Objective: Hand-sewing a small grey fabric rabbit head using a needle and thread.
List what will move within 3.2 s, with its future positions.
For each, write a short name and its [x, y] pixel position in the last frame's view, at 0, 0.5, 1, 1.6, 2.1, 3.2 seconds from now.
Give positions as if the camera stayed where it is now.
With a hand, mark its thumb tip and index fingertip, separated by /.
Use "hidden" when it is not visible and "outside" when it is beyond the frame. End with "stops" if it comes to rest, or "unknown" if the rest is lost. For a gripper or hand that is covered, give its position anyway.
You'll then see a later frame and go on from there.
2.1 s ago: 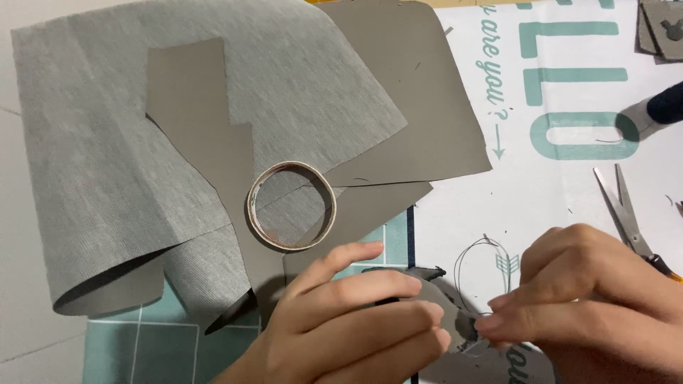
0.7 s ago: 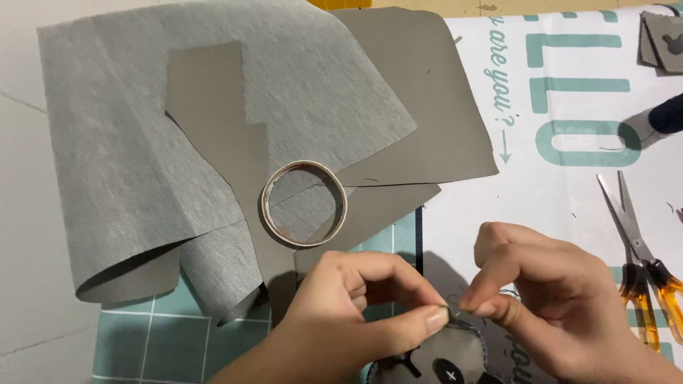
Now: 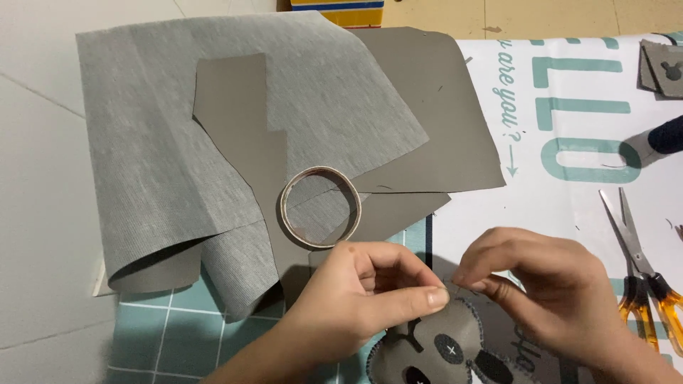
grey fabric rabbit head: [429, 346] [433, 347] [430, 341] [430, 334] [424, 329] [430, 354]
sewing needle with dark thread: [452, 286] [454, 290] [449, 280] [451, 279] [441, 269] [473, 277]
left hand: [445, 297]/[443, 299] [449, 298]/[444, 300] [444, 289]/[437, 294] [443, 282]/[438, 284] [437, 277]/[432, 276] [449, 305]/[445, 306]
right hand: [471, 280]/[467, 287] [476, 280]/[463, 296] [462, 283]/[457, 283] [465, 283]/[454, 281] [469, 296]/[442, 275] [521, 241]/[511, 223]

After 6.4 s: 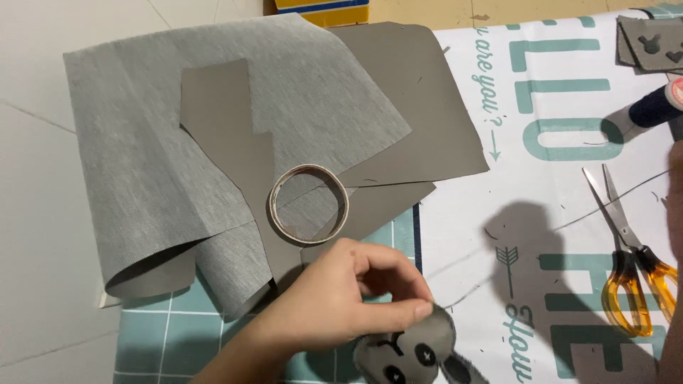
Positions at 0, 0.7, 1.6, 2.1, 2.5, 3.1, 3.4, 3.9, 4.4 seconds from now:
grey fabric rabbit head: [408, 348] [436, 271] [430, 256] [426, 255] [428, 257] [430, 257] [429, 258] [442, 318] [425, 333]
sewing needle with dark thread: [566, 226] [469, 232] [568, 217] [470, 295] [465, 298] [470, 298] [470, 298] [460, 294] [448, 290]
left hand: [427, 311]/[427, 309] [410, 262]/[425, 273] [410, 257]/[422, 262] [420, 289]/[433, 283] [429, 285]/[437, 283] [429, 291]/[440, 281] [431, 291]/[441, 284] [438, 291]/[437, 294] [432, 292]/[430, 296]
right hand: outside [552, 259]/[546, 274] [609, 213]/[605, 238] [521, 266]/[481, 272] [525, 279]/[479, 277] [535, 283]/[486, 276] [527, 284]/[482, 277] [492, 258]/[472, 278] [455, 277]/[454, 290]

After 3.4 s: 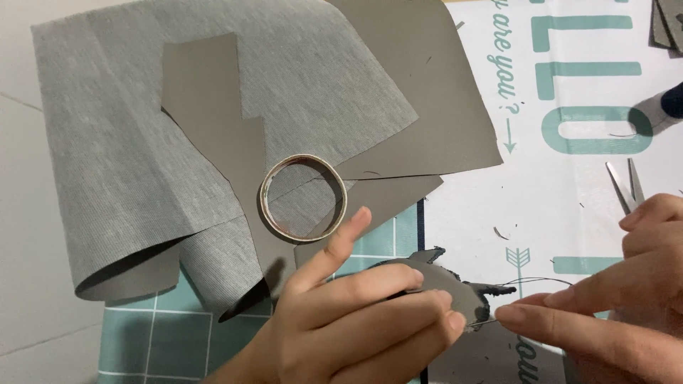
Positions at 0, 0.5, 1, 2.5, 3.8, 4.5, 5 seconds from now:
grey fabric rabbit head: [444, 290] [456, 359] [435, 375] [400, 312] [424, 354] [409, 373] [411, 382]
sewing needle with dark thread: [485, 323] [475, 322] [461, 317] [499, 245] [441, 298] [551, 258] [558, 246]
left hand: [446, 334]/[458, 324] [451, 325]/[450, 330] [445, 326]/[441, 327] [406, 255]/[403, 252] [437, 289]/[427, 292] [437, 331]/[430, 326] [438, 341]/[433, 339]
right hand: [553, 310]/[501, 301] [515, 282]/[489, 304] [470, 304]/[468, 316] [629, 257]/[610, 276] [454, 304]/[455, 300] outside unknown

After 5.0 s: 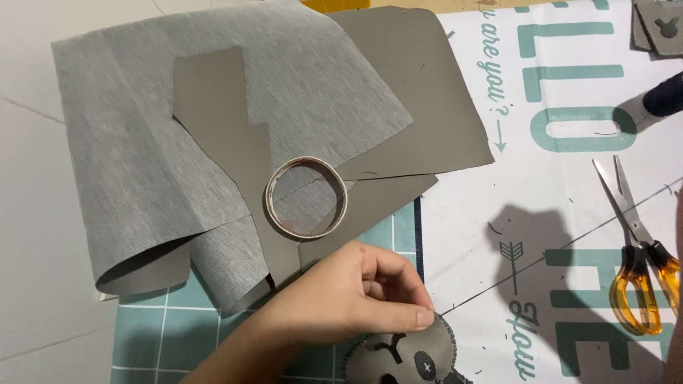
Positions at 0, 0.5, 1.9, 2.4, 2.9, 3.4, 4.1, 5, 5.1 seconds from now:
grey fabric rabbit head: [406, 357] [407, 345] [415, 273] [427, 263] [436, 262] [436, 264] [433, 260] [449, 301] [429, 317]
sewing needle with dark thread: [542, 233] [547, 219] [450, 238] [439, 285] [471, 294] [466, 295] [463, 290] [459, 293] [456, 289]
left hand: [430, 319]/[426, 318] [430, 303]/[427, 301] [421, 272]/[421, 260] [417, 261]/[423, 250] [406, 294]/[434, 280] [441, 290]/[424, 295] [433, 286]/[425, 292] [422, 283]/[427, 292] [429, 290]/[430, 286]

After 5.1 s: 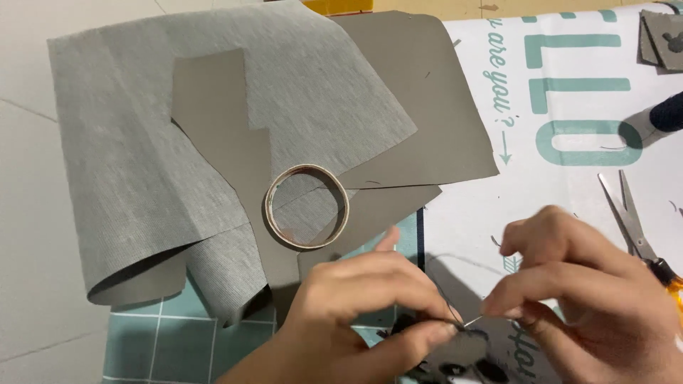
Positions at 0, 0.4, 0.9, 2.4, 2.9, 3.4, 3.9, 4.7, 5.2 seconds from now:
grey fabric rabbit head: [448, 357] [423, 366] [413, 353] [427, 363] [413, 373] [411, 350] [456, 297] [446, 298] [452, 306]
sewing needle with dark thread: [473, 320] [455, 318] [442, 296] [505, 291] [532, 265] [558, 239] [481, 304] [483, 321] [476, 320]
left hand: [448, 326]/[450, 323] [437, 321]/[435, 323] [430, 305]/[427, 303] [445, 320]/[435, 324] [443, 331]/[433, 332] [431, 310]/[427, 305] [435, 301]/[438, 298] [429, 326]/[448, 325] [444, 300]/[449, 325]
right hand: [513, 297]/[493, 308] [480, 312]/[468, 319] [460, 302]/[447, 303] [545, 250]/[578, 272] unknown

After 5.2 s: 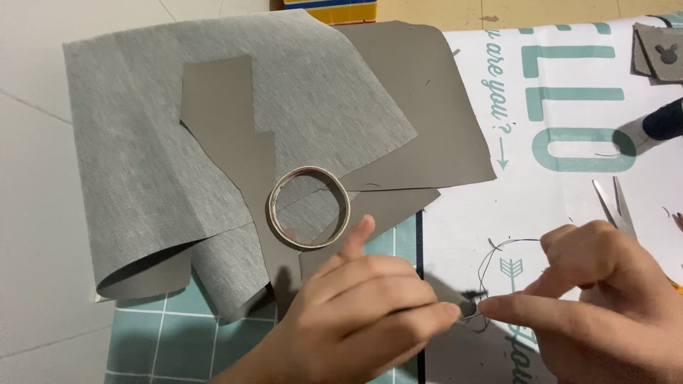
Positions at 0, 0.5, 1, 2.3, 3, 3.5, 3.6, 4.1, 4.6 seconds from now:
grey fabric rabbit head: [448, 299] [429, 366] [424, 357] [412, 336] [398, 339] [420, 340] [423, 344] [423, 350] [414, 363]
sewing needle with dark thread: [472, 315] [461, 317] [450, 307] [446, 279] [460, 266] [421, 257] [429, 259] [443, 293] [512, 264]
left hand: [441, 293]/[445, 316] [439, 326]/[441, 325] [439, 314]/[435, 311] [430, 288]/[424, 284] [423, 294]/[419, 294] [439, 300]/[434, 302] [440, 302]/[425, 304] [437, 297]/[431, 301] [445, 326]/[432, 326]
right hand: [524, 275]/[487, 297] [475, 296]/[468, 313] [454, 295]/[455, 309] [451, 279]/[439, 284] [545, 224]/[532, 254] [503, 222]/[495, 203] [469, 312]/[456, 285] [453, 303]/[449, 306] [640, 179]/[645, 186]

